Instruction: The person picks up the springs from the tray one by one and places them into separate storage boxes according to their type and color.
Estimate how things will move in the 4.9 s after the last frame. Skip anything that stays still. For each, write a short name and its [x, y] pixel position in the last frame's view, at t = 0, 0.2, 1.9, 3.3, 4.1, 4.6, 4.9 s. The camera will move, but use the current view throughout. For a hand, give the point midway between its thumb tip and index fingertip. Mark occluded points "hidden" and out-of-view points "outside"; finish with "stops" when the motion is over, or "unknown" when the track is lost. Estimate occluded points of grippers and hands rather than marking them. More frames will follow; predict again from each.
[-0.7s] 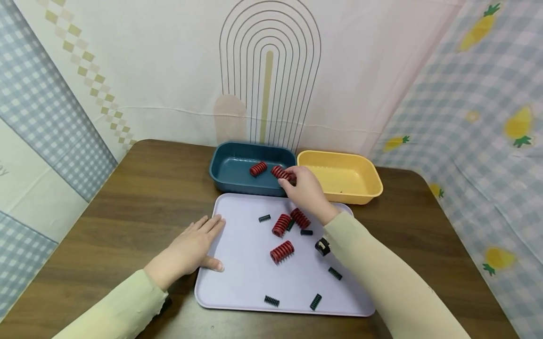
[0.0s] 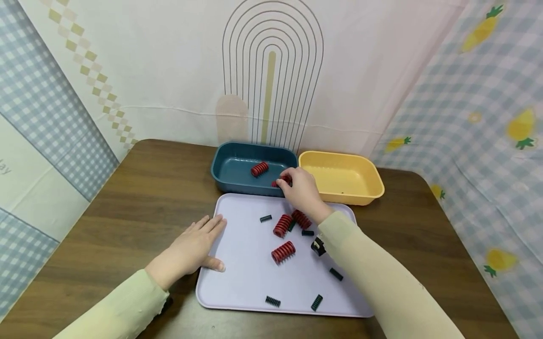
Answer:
large red spring: [301, 218] [301, 218] [300, 218] [303, 218] [309, 212] [310, 198] [295, 185]
right hand: [281, 179] [282, 176] [305, 211] [303, 219] [309, 213] [310, 201] [296, 188]

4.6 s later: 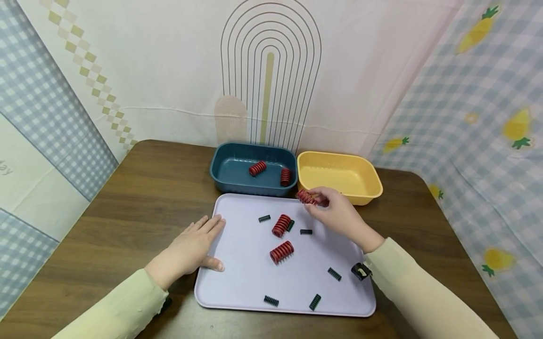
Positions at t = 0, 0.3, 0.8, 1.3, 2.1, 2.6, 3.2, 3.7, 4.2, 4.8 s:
large red spring: [308, 198] [293, 185] [275, 174] [274, 175] [280, 181] [275, 182] stops
right hand: [308, 201] [294, 188] [277, 175] [276, 177] [278, 179] [294, 190] [319, 234] [331, 260] [332, 270] [333, 270]

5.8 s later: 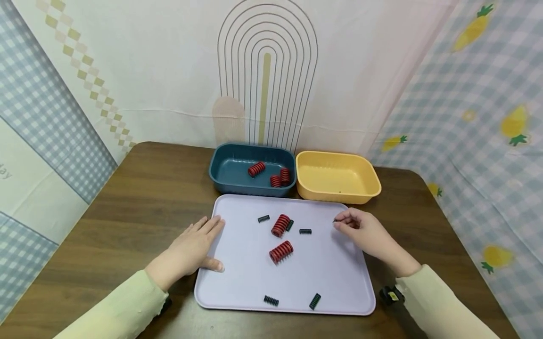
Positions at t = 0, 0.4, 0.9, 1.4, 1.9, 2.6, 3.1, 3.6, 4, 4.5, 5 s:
small dark green spring: [337, 221] [342, 207] [344, 187] [342, 185] [342, 185] [307, 171] stops
right hand: [336, 223] [342, 209] [344, 189] [343, 186] [342, 185] [333, 196] [315, 224] [309, 234] stops

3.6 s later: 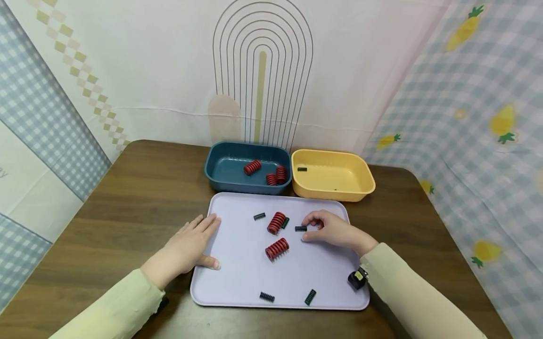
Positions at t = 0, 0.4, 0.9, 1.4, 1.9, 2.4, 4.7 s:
small dark green spring: [300, 228] [300, 228] [301, 229] [301, 228] [319, 216] [334, 186] [351, 181]
right hand: [305, 231] [303, 232] [303, 232] [304, 231] [322, 217] [338, 189] [331, 210]

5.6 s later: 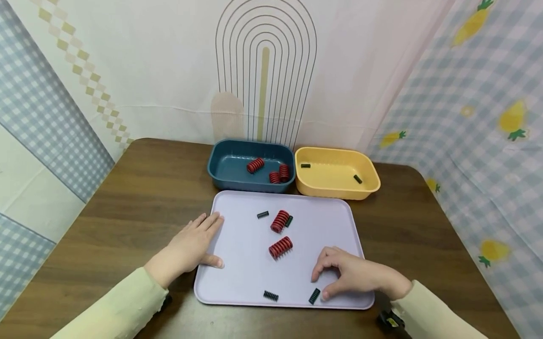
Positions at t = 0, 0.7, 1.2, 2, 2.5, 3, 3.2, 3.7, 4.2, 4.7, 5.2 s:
small dark green spring: [314, 296] [313, 295] [311, 285] [323, 241] [337, 187] [340, 181] [340, 181] [341, 186] [356, 182] stops
right hand: [320, 287] [317, 292] [317, 283] [328, 239] [342, 190] [346, 182] [346, 182] [346, 183] [352, 194] [353, 215] [352, 222]

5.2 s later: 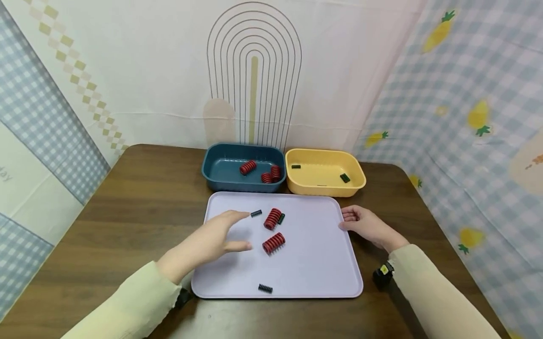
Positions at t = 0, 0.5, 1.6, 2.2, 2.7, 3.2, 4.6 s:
large red spring: [273, 243] [273, 243] [273, 243] [254, 206] [238, 178] [235, 168] [244, 176]
left hand: [251, 231] [272, 233] [273, 244] [254, 208] [239, 178] [238, 169] [242, 173]

